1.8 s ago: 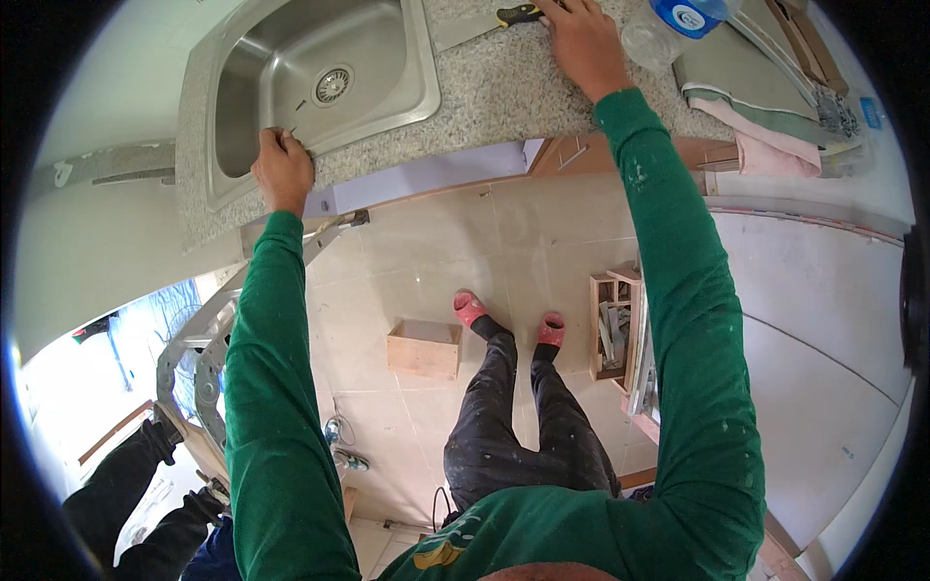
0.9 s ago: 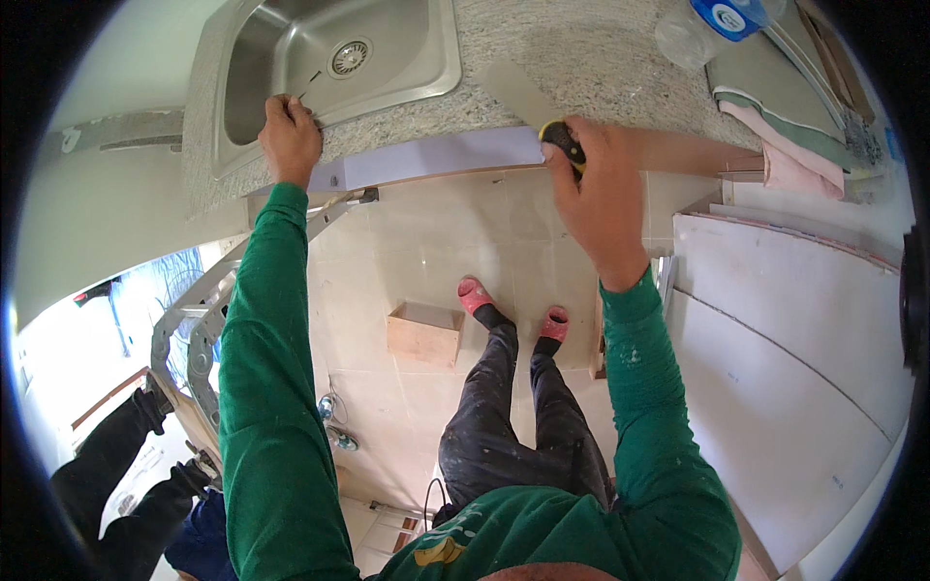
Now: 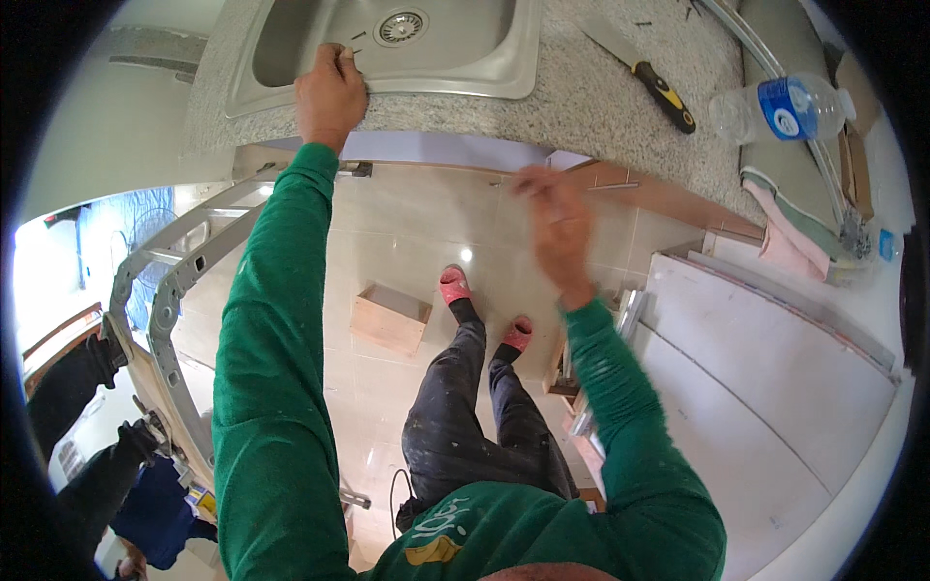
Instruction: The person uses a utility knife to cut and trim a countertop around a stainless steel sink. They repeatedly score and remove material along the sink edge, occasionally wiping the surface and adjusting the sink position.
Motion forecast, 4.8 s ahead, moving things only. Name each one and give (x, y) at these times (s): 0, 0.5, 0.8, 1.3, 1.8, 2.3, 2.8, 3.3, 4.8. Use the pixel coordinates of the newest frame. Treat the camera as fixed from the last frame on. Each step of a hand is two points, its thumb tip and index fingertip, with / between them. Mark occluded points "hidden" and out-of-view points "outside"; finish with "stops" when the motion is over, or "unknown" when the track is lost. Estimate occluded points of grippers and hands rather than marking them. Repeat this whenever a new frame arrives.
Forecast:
putty knife with black and yellow handle: (642, 71) (642, 71) (642, 71) (624, 88) (538, 154) (512, 155) (523, 172) (498, 167) (492, 164)
left hand: (344, 54)/(339, 57) (348, 51)/(344, 55) (343, 53)/(338, 56) (339, 50)/(334, 52) (338, 47)/(335, 53) (337, 48)/(334, 54) (337, 47)/(332, 53) (339, 49)/(335, 54) (430, 97)/(415, 111)
right hand: (524, 179)/(521, 161) (485, 134)/(465, 124) (521, 144)/(525, 121) (619, 109)/(632, 88) (555, 169)/(548, 136) (520, 170)/(518, 141) (530, 184)/(527, 150) (502, 179)/(509, 148) (496, 172)/(508, 147)

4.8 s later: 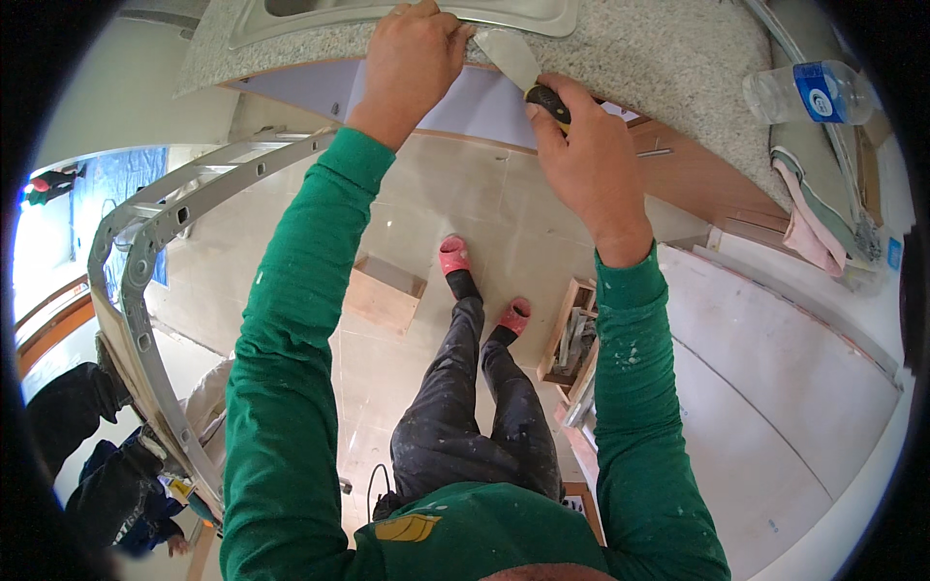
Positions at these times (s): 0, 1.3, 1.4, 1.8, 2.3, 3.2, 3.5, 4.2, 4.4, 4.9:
putty knife with black and yellow handle: (536, 94) (536, 82) (537, 87) (538, 86) (528, 95) (508, 102) (512, 96) (505, 93) (507, 94) (498, 92)
left hand: (468, 27)/(449, 41) (453, 31)/(439, 37) (455, 32)/(441, 39) (451, 30)/(434, 32) (463, 34)/(441, 35) (455, 37)/(454, 29) (451, 38)/(452, 31) (446, 37)/(445, 30) (448, 36)/(449, 27) (439, 41)/(434, 36)
right hand: (537, 109)/(549, 88) (535, 95)/(546, 87) (533, 102)/(543, 92) (533, 98)/(546, 90) (521, 117)/(540, 95) (499, 76)/(485, 92) (499, 70)/(488, 86) (492, 67)/(484, 82) (492, 69)/(484, 86) (481, 63)/(469, 79)

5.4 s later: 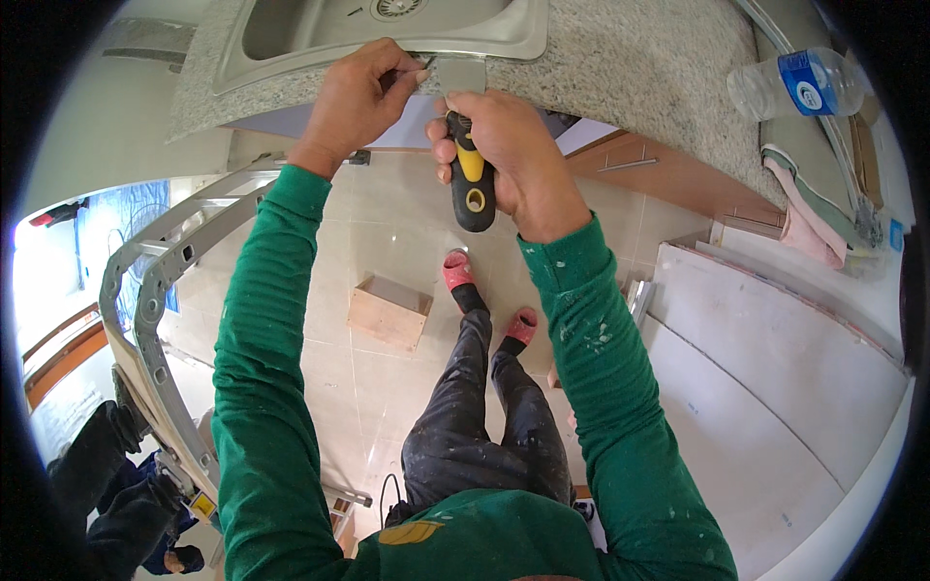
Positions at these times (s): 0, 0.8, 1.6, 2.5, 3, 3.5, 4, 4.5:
putty knife with black and yellow handle: (462, 128) (467, 134) (473, 137) (511, 216) (467, 130) (486, 126) (483, 129) (487, 188)
left hand: (416, 73)/(411, 70) (426, 70)/(417, 67) (428, 74)/(419, 70) (454, 167)/(461, 164) (435, 153)/(436, 132) (472, 136)/(473, 111) (476, 140)/(469, 116) (456, 75)/(447, 38)
right hand: (446, 94)/(437, 111) (449, 104)/(440, 118) (457, 110)/(450, 120) (499, 208)/(492, 190) (450, 117)/(446, 130) (474, 115)/(456, 127) (474, 113)/(461, 121) (486, 162)/(484, 172)

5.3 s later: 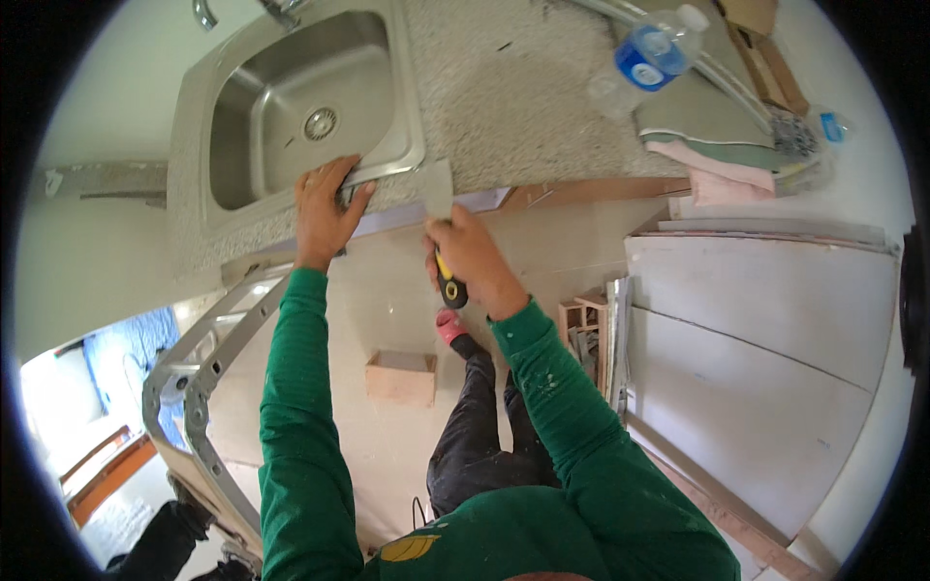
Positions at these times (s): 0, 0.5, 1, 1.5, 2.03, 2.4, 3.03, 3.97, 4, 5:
putty knife with black and yellow handle: (442, 232) (531, 96) (527, 100) (530, 103) (512, 105) (478, 200) (468, 190) (470, 209) (470, 214) (469, 238)
left hand: (370, 188)/(357, 160) (366, 183)/(348, 160) (358, 183)/(339, 162) (370, 186)/(347, 162) (399, 185)/(375, 154) (394, 186)/(369, 155) (389, 186)/(367, 154) (392, 186)/(369, 153) (392, 187)/(369, 153) (422, 170)/(392, 149)
right hand: (426, 223)/(431, 232) (527, 114)/(525, 88) (514, 113)/(516, 90) (527, 113)/(532, 87) (519, 117)/(515, 91) (481, 212)/(483, 175) (470, 205)/(470, 162) (472, 221)/(474, 179) (469, 225)/(472, 183) (458, 219)/(473, 188)

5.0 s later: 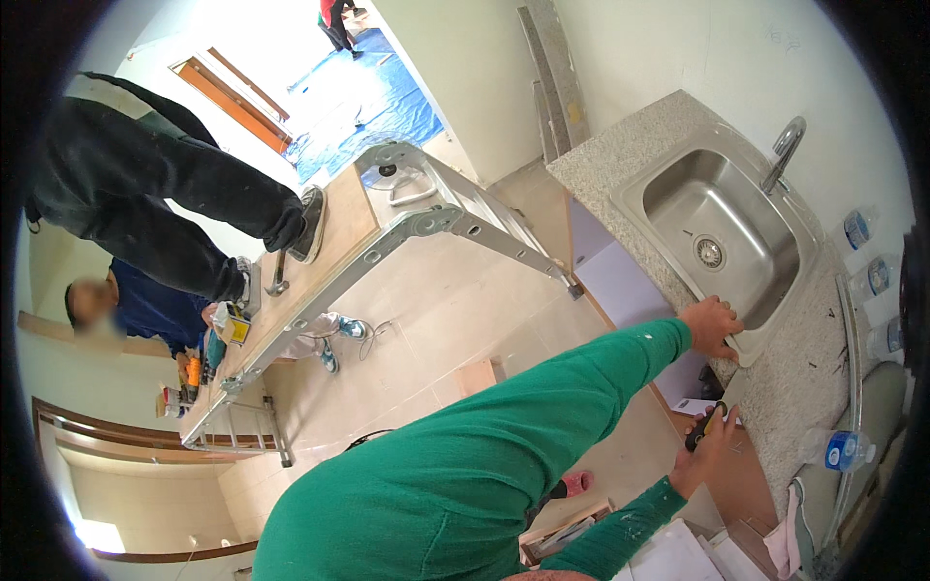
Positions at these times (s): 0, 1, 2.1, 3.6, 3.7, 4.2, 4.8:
putty knife with black and yellow handle: (703, 421) (708, 418) (725, 401) (711, 373) (711, 367) (711, 381) (707, 379)
right hand: (719, 409)/(732, 403) (699, 414)/(721, 412) (699, 398)/(717, 400) (688, 359)/(703, 375) (689, 353)/(703, 371) (688, 373)/(704, 384) (692, 376)/(705, 383)

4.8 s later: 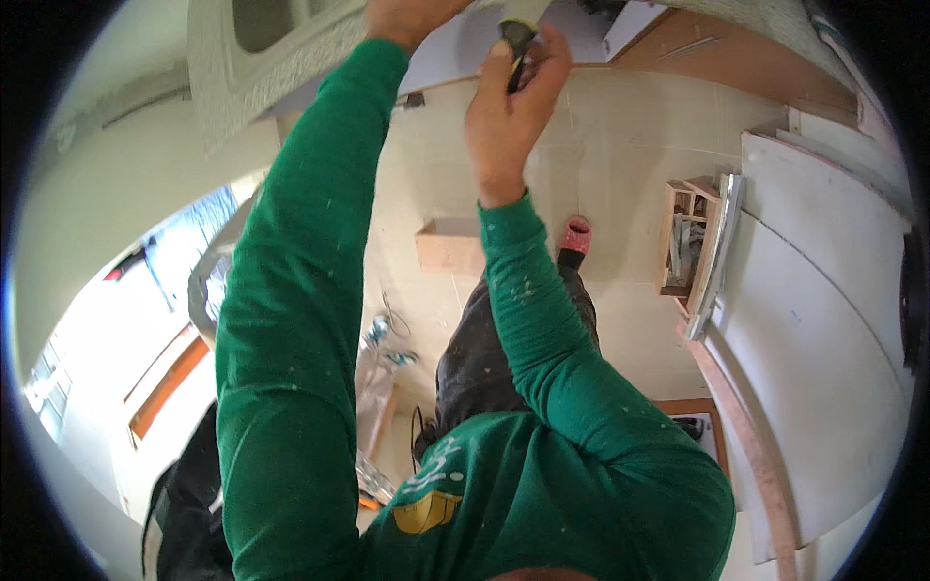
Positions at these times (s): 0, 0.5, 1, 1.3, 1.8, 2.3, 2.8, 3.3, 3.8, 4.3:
putty knife with black and yellow handle: (516, 32) (524, 27) (501, 16) (501, 16) (497, 18) (505, 19) (502, 14) (490, 0) (509, 12) (521, 15)
right hand: (510, 49)/(544, 31) (511, 43)/(541, 29) (519, 73)/(575, 65) (484, 104)/(545, 88) (480, 45)/(526, 35) (483, 68)/(537, 62) (489, 83)/(554, 84) (486, 43)/(550, 45) (476, 32)/(519, 32) (519, 66)/(585, 85)

